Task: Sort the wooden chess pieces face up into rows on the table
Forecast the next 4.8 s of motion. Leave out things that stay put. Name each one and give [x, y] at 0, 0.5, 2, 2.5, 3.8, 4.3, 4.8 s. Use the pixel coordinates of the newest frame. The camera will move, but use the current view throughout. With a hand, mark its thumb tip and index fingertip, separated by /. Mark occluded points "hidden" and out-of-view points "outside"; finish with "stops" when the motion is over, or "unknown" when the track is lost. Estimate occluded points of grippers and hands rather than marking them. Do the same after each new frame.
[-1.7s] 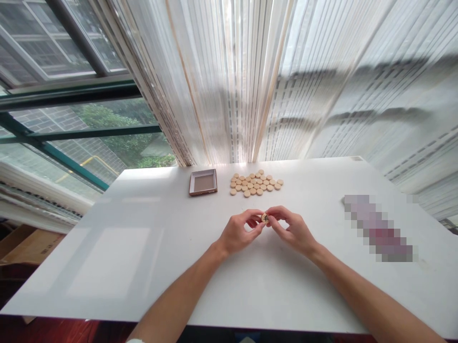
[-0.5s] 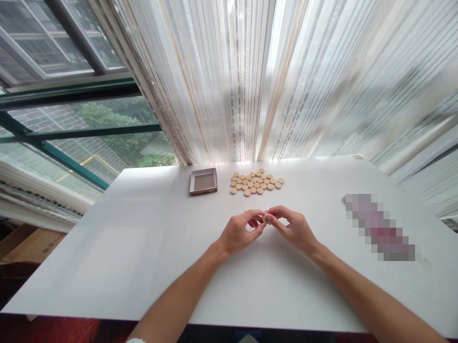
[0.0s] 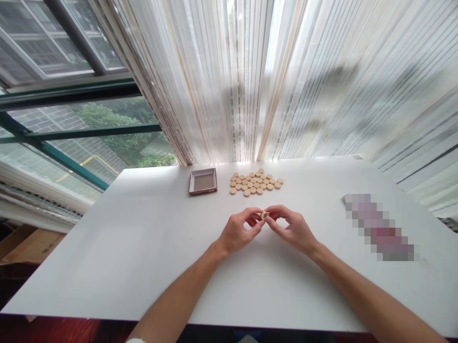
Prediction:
round wooden chess piece with black character: [264, 215] [265, 218] [272, 213] [276, 211] stops
round wooden chess piece with black character: [233, 191] [233, 191] [233, 191] [233, 191] [233, 191] [230, 198] [228, 205]
left hand: [264, 224]/[265, 213] [266, 227]/[269, 218] [246, 212]/[247, 205] [245, 219]/[247, 209] [231, 200]/[236, 190] [233, 203]/[236, 200] [232, 205]/[237, 202]
right hand: [268, 220]/[266, 214] [267, 218]/[268, 219] [271, 213]/[269, 211] [277, 209]/[273, 208] [280, 202]/[276, 203] [280, 203]/[276, 205] [279, 206]/[274, 207]

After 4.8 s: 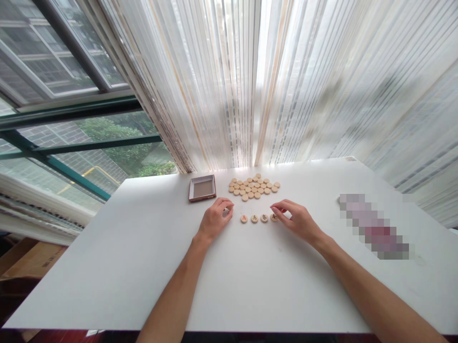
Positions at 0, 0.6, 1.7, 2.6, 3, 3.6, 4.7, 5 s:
round wooden chess piece with black character: [226, 211] [259, 218] [259, 219] [260, 221] [260, 220] [260, 220] [261, 223] [261, 225]
left hand: [231, 210]/[236, 207] [257, 222]/[257, 217] [259, 224]/[257, 218] [260, 224]/[257, 219] [259, 223]/[256, 218] [262, 226]/[257, 217] [265, 230]/[264, 220] [264, 234]/[265, 223]
right hand: [275, 209]/[271, 211] [267, 224]/[262, 217] [266, 225]/[261, 216] [264, 228]/[262, 219] [266, 225]/[259, 215] [267, 223]/[262, 218] [264, 225]/[264, 221] [264, 224]/[265, 224]

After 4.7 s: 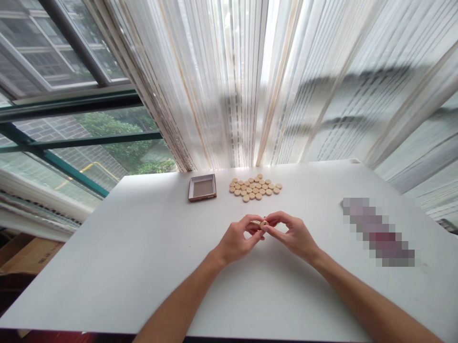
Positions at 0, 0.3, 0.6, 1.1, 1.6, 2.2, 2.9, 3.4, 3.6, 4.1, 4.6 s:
round wooden chess piece with black character: [263, 225] [263, 228] [264, 226] [263, 224] [265, 227] [264, 226] [264, 224] [266, 226] [265, 226] [283, 203] [284, 211]
left hand: [267, 232]/[266, 222] [265, 237]/[267, 225] [265, 235]/[265, 223] [265, 233]/[264, 221] [265, 234]/[266, 223] [266, 233]/[265, 222] [267, 231]/[265, 220] [267, 234]/[267, 224] [266, 235]/[266, 222] [238, 206]/[238, 203] [235, 204]/[236, 206]
right hand: [266, 227]/[266, 222] [266, 226]/[267, 226] [268, 224]/[265, 224] [267, 227]/[265, 223] [268, 224]/[267, 225] [266, 227]/[266, 225] [269, 225]/[266, 221] [265, 227]/[266, 224] [267, 224]/[267, 223] [284, 205]/[281, 199] [284, 210]/[284, 208]

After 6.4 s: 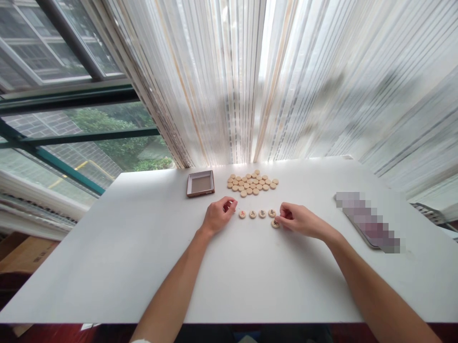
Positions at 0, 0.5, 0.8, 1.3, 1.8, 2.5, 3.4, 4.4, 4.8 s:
round wooden chess piece with red character: [243, 194] [243, 194] [243, 194] [235, 198] [227, 203] [255, 218] stops
left hand: [236, 203]/[236, 204] [233, 201]/[235, 199] [233, 200]/[243, 192] [230, 207]/[241, 200] [232, 206]/[234, 200] [259, 226]/[256, 218] [257, 221]/[259, 218] [258, 222]/[260, 216] [257, 221]/[256, 218]
right hand: [277, 218]/[286, 220] [276, 213]/[284, 216] [279, 201]/[279, 203] [279, 202]/[277, 204] [271, 211]/[267, 210] [262, 227]/[256, 223] [264, 224]/[256, 217] [261, 228]/[259, 220] [262, 227]/[258, 219]

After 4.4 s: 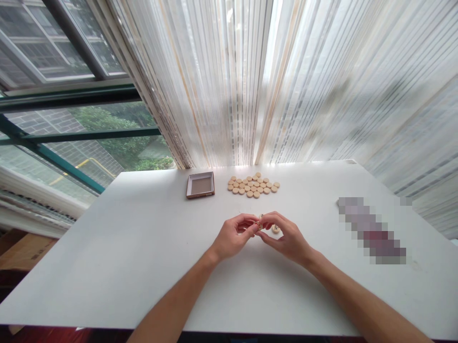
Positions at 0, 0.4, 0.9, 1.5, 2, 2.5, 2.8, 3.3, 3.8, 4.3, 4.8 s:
left hand: [259, 227]/[261, 220] [257, 225]/[256, 223] [259, 228]/[258, 218] [261, 235]/[264, 225] [261, 237]/[263, 227] [261, 236]/[263, 227] [263, 238]/[266, 229] [261, 237]/[264, 228] [255, 229]/[255, 220] [260, 234]/[261, 224] [260, 237]/[261, 226]

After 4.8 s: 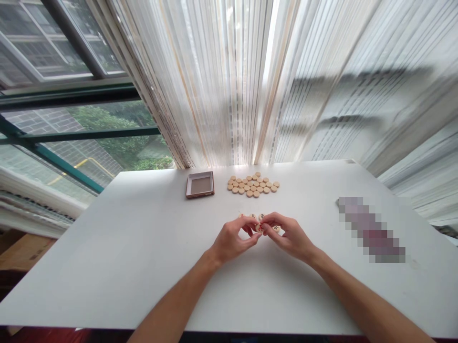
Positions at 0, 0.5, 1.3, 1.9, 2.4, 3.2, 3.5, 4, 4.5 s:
left hand: [260, 236]/[261, 225] [260, 236]/[260, 224] [263, 238]/[265, 227] [262, 237]/[263, 226] [263, 234]/[262, 224] [265, 238]/[264, 227] [263, 237]/[263, 227] [263, 236]/[264, 227] [265, 239]/[267, 234]
right hand: [264, 226]/[261, 225] [266, 227]/[262, 225] [263, 226]/[263, 229] [267, 228]/[263, 227] [266, 231]/[262, 226] [265, 226]/[264, 230] [265, 227]/[263, 228] [279, 210]/[276, 210] [278, 211]/[275, 212]

